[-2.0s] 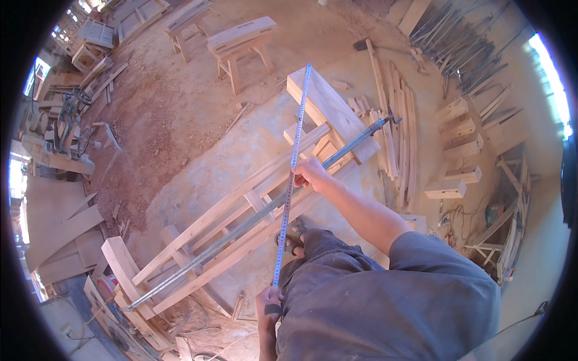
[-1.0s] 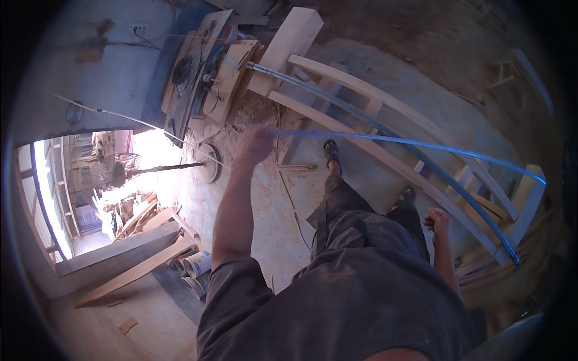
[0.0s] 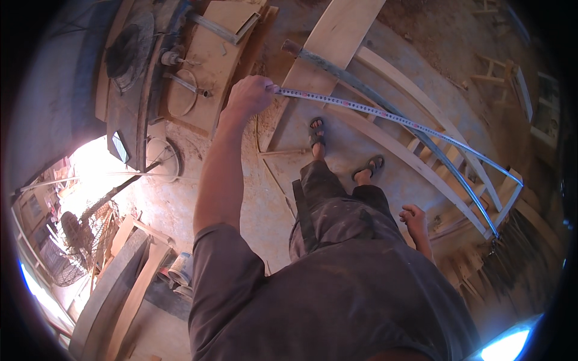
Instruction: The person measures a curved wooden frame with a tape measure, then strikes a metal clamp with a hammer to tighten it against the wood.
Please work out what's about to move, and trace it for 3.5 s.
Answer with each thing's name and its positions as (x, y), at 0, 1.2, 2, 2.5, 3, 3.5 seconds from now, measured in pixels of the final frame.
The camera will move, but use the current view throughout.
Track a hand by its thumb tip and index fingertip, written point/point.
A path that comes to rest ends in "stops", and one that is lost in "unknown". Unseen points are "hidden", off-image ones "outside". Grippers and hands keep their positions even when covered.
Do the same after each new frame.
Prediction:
yellow tape measure: (271, 89) (254, 139) (193, 106) hidden hidden hidden
silver ring wrench: (187, 84) (187, 84) (184, 74) (403, 157) (471, 268) (492, 259)
left hand: (275, 88)/(270, 91) (262, 133)/(259, 129) (182, 94)/(176, 94) (372, 152)/(371, 136) (482, 323)/(483, 320) (489, 268)/(492, 266)
right hand: (404, 213)/(403, 208) (321, 159)/(316, 149) (375, 188)/(373, 183) (430, 209)/(428, 195) (453, 264)/(452, 261) (481, 260)/(479, 259)

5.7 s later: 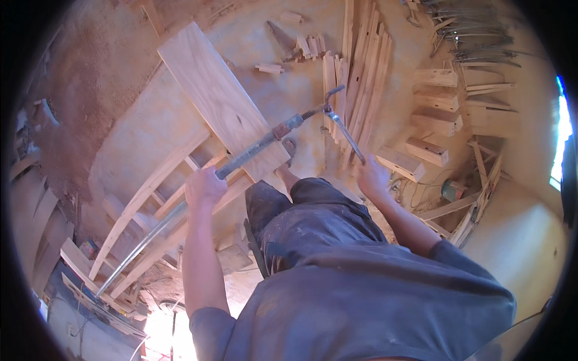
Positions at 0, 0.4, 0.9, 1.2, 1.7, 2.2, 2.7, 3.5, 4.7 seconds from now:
silver ring wrench: (347, 135) (337, 101) (350, 98) (353, 75) (325, 62) (342, 51) (334, 45) (341, 117) (308, 47)
long metal pipe clamp: (206, 182) (211, 200) (221, 184) (222, 180) (222, 177) (210, 169) (189, 175) (206, 164) (217, 182)
left hand: (220, 180)/(216, 176) (220, 183)/(216, 181) (218, 182)/(216, 179) (218, 181)/(217, 178) (218, 183)/(216, 180) (207, 172)/(206, 169) (219, 169)/(217, 165) (204, 171)/(204, 165) (209, 174)/(209, 168)
right hand: (359, 167)/(363, 163) (337, 94)/(334, 88) (390, 106)/(380, 99) (356, 108)/(355, 107) (330, 87)/(335, 88) (326, 62)/(330, 66) (332, 65)/(329, 65) (345, 130)/(345, 138) outside

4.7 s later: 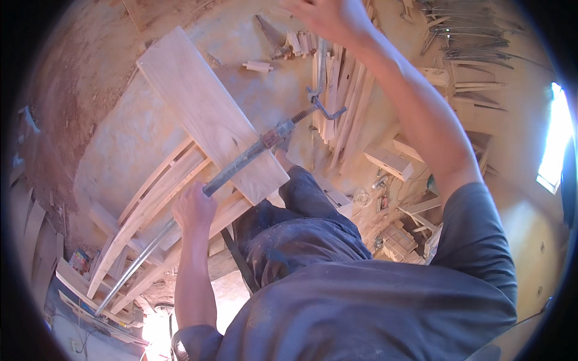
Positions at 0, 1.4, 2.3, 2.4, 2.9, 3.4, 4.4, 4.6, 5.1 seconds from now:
silver ring wrench: (322, 65) (334, 128) (321, 150) (288, 169) (168, 320) (154, 331) (106, 316) stops
long metal pipe clamp: (208, 190) (202, 180) (158, 109) stops
left hand: (204, 194)/(202, 187) (199, 187)/(198, 183) (292, 287)/(291, 288) (294, 283)/(295, 283) (182, 309)/(182, 300) (155, 316)/(154, 314) (123, 314)/(122, 315) (120, 319)/(118, 318) (122, 319)/(119, 314)
right hand: outside/(299, 4) (343, 139)/(340, 152) (308, 156)/(313, 152) (293, 174)/(301, 168) (181, 302)/(172, 295) (149, 305)/(146, 301) (136, 317)/(133, 311) (128, 322)/(127, 315) (122, 322)/(117, 310)

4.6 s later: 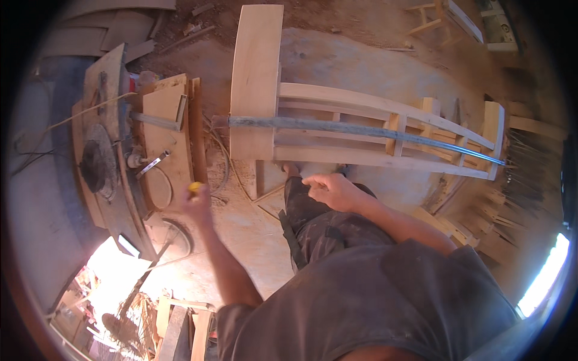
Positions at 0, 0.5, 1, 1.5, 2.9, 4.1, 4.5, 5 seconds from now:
yellow tape measure: (195, 189) (372, 185) (391, 117) (374, 97) (495, 210) (499, 187) (499, 187) (495, 188)
left hand: (203, 187)/(194, 182) (340, 179)/(337, 168) (267, 61)/(259, 47) (238, 9)/(228, 9) (373, 200)/(372, 197) (440, 211)/(432, 205) (442, 212)/(434, 206) (460, 200)/(453, 195)
right hand: (312, 194)/(308, 186) (354, 180)/(344, 160) (374, 138)/(372, 122) (367, 115)/(367, 118) (485, 206)/(482, 202) (487, 183)/(485, 181) (488, 182)/(485, 181) (482, 188)/(480, 187)

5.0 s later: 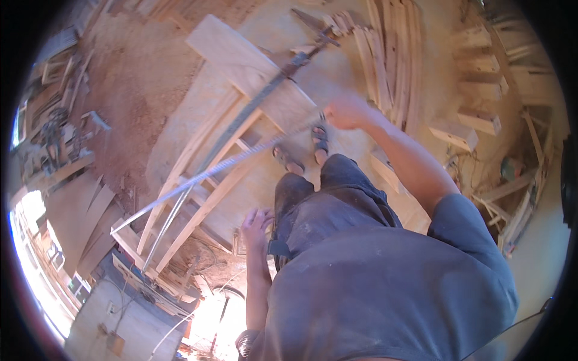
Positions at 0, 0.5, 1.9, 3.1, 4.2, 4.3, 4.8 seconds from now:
yellow tape measure: (325, 116) (241, 230) (213, 256) (165, 283) stops
left hand: (261, 212)/(259, 207) (222, 226)/(225, 221) (219, 250)/(222, 251) (163, 282)/(166, 280) (163, 273)/(166, 274) stops
right hand: (331, 121)/(333, 120) (235, 221)/(243, 218) (200, 133)/(201, 142) (236, 240)/(237, 237) (224, 266)/(226, 262) (223, 268)/(225, 264) (219, 270)/(221, 266)

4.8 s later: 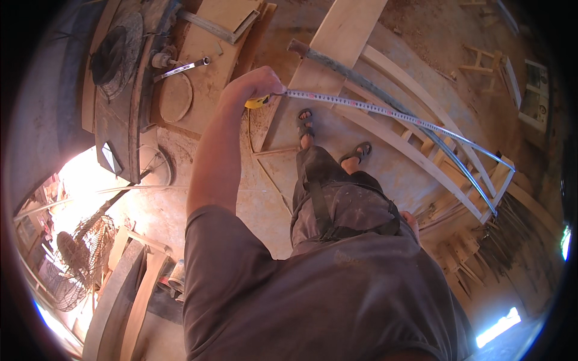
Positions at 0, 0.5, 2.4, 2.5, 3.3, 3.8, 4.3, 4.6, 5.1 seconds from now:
yellow tape measure: (258, 101) (270, 151) hidden hidden hidden hidden hidden hidden hidden
long metal pipe clamp: (417, 122) (417, 122) (417, 122) (441, 134) (486, 116) (533, 142) (538, 156) (510, 118) (431, 128)
wooden-handled hammer: (275, 152) hidden (338, 200) (333, 209) (389, 198) (382, 194) (383, 187) (388, 201) (427, 229)
left hand: (285, 93)/(273, 98) (297, 144)/(288, 146) (468, 181)/(477, 174) (474, 188)/(479, 181) (482, 179)/(482, 178) (482, 182)/(483, 181) (482, 185)/(482, 183) (482, 190)/(482, 187) (478, 191)/(477, 187)
right hand: (397, 218)/(396, 214) (396, 210)/(397, 208) (394, 244)/(392, 240) (396, 247)/(394, 244) (417, 221)/(415, 220) (412, 210)/(410, 208) (410, 204)/(410, 203) (418, 209)/(417, 210) (461, 237)/(460, 237)

